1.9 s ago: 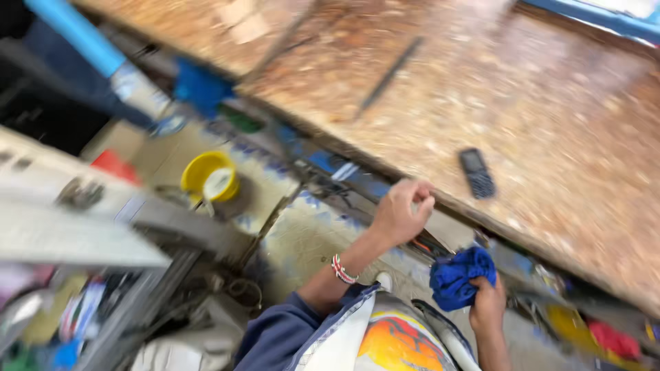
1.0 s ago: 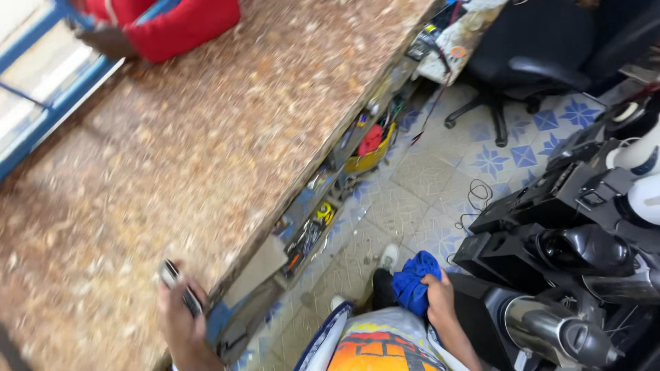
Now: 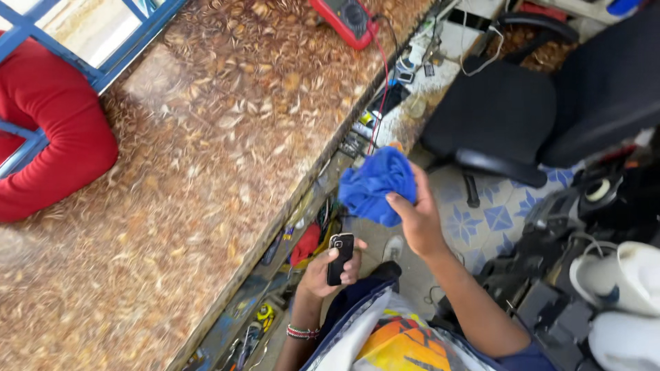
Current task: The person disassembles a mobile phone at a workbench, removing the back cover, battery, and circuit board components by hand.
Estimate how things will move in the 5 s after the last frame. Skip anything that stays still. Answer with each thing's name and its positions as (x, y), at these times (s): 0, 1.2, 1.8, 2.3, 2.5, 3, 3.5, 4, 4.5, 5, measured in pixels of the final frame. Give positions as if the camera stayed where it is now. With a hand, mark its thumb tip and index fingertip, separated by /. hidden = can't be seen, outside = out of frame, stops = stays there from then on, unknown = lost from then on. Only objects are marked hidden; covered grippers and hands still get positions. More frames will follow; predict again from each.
small keypad mobile phone with gold body: (339, 259) (387, 152) (376, 157) (405, 114) (403, 108) (422, 163) (440, 142) (426, 137) stops
blue cloth: (377, 187) (325, 126) (325, 126) (325, 126) (325, 126) (325, 126) hidden hidden hidden hidden
black office chair: (521, 113) (518, 116) (521, 145) (531, 143) (519, 62) (519, 62) (519, 62) hidden hidden hidden
dark phone back cover: (339, 262) (384, 167) (375, 172) hidden hidden hidden (436, 149) (432, 145) (428, 142) (424, 139)
left hand: (336, 253)/(363, 245) (383, 148)/(387, 140) (368, 151)/(381, 148) (409, 120)/(415, 120) (407, 113)/(411, 112) (418, 170)/(411, 165) (433, 139)/(416, 140) (420, 139)/(407, 146) (425, 139)/(405, 149) (435, 135)/(414, 143)
right hand: (390, 193)/(404, 161) (479, 173)/(499, 166) (521, 216)/(525, 215) (484, 152)/(487, 156) (459, 125)/(462, 131) (429, 116)/(421, 105) (457, 112)/(449, 116) (443, 127)/(432, 132) (440, 133)/(431, 137) (439, 130)/(431, 135)

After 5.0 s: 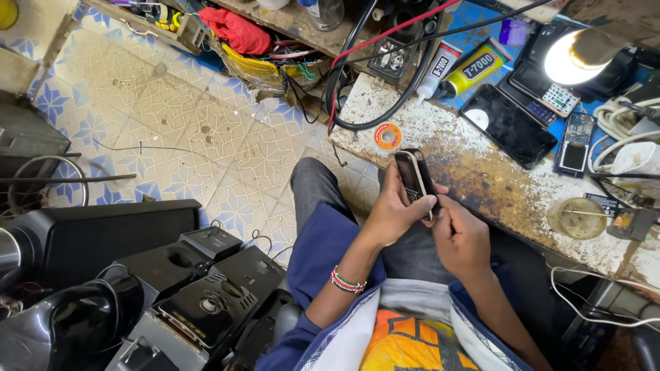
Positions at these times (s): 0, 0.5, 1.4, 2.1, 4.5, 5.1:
small keypad mobile phone with gold body: (416, 183) (404, 190) (407, 201) (410, 201) (418, 189) (413, 184)
dark phone back cover: (425, 181) (436, 180) (475, 165) stops
left hand: (435, 202)/(418, 166) (412, 186)/(420, 178) (386, 170)/(445, 169) (388, 172)/(443, 171) (418, 190)/(428, 174) (428, 194)/(420, 178)
right hand: (442, 206)/(432, 192) (453, 210)/(453, 192) (512, 329)/(439, 295) (452, 272)/(451, 281) outside (448, 218)/(447, 203)

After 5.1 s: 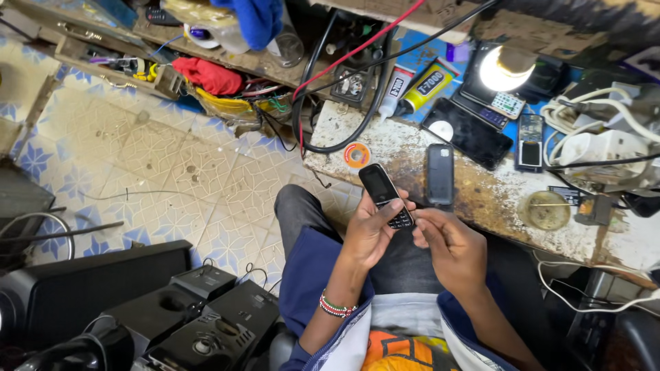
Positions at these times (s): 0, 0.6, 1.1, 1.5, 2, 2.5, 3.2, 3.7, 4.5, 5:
small keypad mobile phone with gold body: (386, 196) (377, 194) (376, 194) (390, 199) (390, 199) (398, 201) (400, 202) (402, 200) (389, 186) (387, 189)
black phone front cover with keypad: (386, 196) (375, 193) (374, 193) (389, 199) (389, 199) (398, 201) (399, 202) (429, 192) (432, 186) (436, 180)
left hand: (401, 204)/(392, 190) (395, 201)/(384, 188) (400, 201)/(384, 190) (413, 212)/(395, 192) (410, 215)/(393, 193) (418, 219)/(406, 192) (427, 221)/(408, 193) (407, 219)/(406, 186) (364, 191)/(385, 169) (391, 210)/(386, 168)
right hand: (422, 224)/(419, 210) (419, 225)/(414, 216) (417, 219)/(405, 213) (415, 208)/(412, 199) (416, 204)/(408, 190) (421, 197)/(419, 186) (425, 191)/(418, 185) (442, 191)/(437, 173) (448, 209)/(451, 202) (453, 188)/(455, 175)

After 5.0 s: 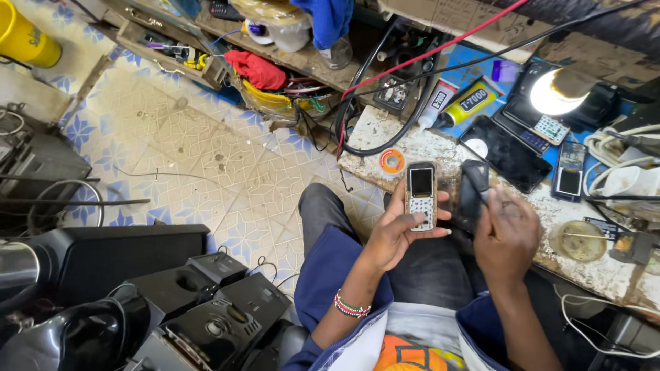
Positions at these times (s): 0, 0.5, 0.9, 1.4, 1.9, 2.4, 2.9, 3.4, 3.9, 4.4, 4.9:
small keypad mobile phone with gold body: (421, 196) (432, 205) (435, 208) (426, 203) (427, 207) (427, 208) (426, 212) (429, 212) (428, 213) (430, 214) (435, 226)
black phone front cover with keypad: (471, 193) (470, 177) stops
small black phone insert pad: hidden hidden hidden (432, 181) (432, 188) (430, 188) (430, 188) (435, 192) (437, 195) (498, 198) (499, 197)
left hand: (424, 216)/(421, 176) (419, 211)/(433, 180) (414, 203)/(437, 181) (407, 198)/(426, 176) (431, 209)/(428, 185) (418, 201)/(429, 182) (416, 201)/(433, 185) (425, 210)/(433, 183) (419, 210)/(425, 181) (426, 214)/(442, 194) (430, 228)/(449, 194)
right hand: (486, 204)/(490, 191) (474, 202)/(464, 188) (461, 199)/(458, 180) (475, 204)/(458, 201) (462, 201)/(457, 192) (454, 198)/(450, 195) (458, 198)/(452, 189) (444, 201)/(452, 175) (443, 201)/(455, 190) (514, 191)/(519, 186) (536, 191)/(524, 183)

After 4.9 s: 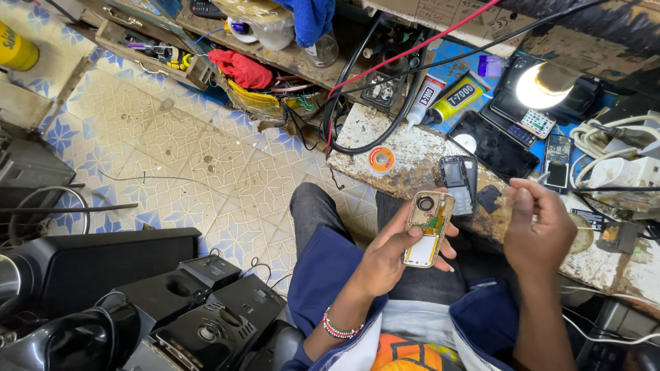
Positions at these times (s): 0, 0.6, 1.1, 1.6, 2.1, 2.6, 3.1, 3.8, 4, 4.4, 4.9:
left hand: (423, 231)/(441, 195) (426, 232)/(443, 195) (429, 231)/(443, 193) (426, 229)/(438, 191) (428, 229)/(432, 187) (434, 236)/(428, 183) (439, 252)/(428, 179) (437, 242)/(431, 189) (437, 243)/(432, 190) (434, 242)/(429, 180) (438, 242)/(436, 181)
right hand: (527, 190)/(515, 183) (453, 229)/(453, 221) (454, 223)/(451, 213) (459, 222)/(459, 215) (449, 221)/(451, 213) (461, 222)/(468, 190) (440, 226)/(444, 206) (466, 215)/(467, 207) (473, 214)/(454, 211) (434, 217)/(439, 200) (434, 212)/(437, 205)

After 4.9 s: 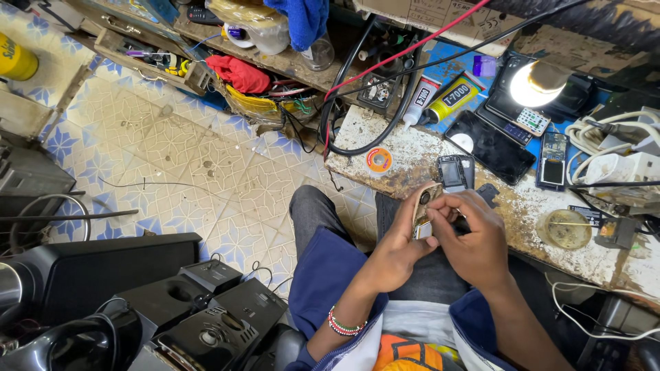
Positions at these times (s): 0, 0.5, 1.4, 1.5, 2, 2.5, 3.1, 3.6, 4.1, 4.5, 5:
small keypad mobile phone with gold body: (424, 214) (420, 221) (420, 221) (420, 221) (416, 222) (416, 225) (408, 218) (400, 210) (397, 217) (395, 222) (402, 220)
left hand: (432, 238)/(430, 178) (419, 211)/(434, 207) (422, 208)/(434, 210) (423, 207)/(433, 211) (422, 204)/(435, 205) (416, 210)/(439, 204) (402, 200)/(426, 196) (386, 189)/(414, 187) (405, 215)/(424, 191) (390, 213)/(430, 190) (398, 212)/(434, 190)
right hand: (428, 209)/(431, 202) (432, 208)/(429, 203) (436, 206)/(431, 203) (436, 208)/(431, 204) (450, 204)/(439, 199) (464, 212)/(458, 196) (462, 215)/(443, 210) (419, 238)/(431, 209) (395, 260)/(415, 211) (403, 246)/(409, 216) (416, 216)/(413, 213)

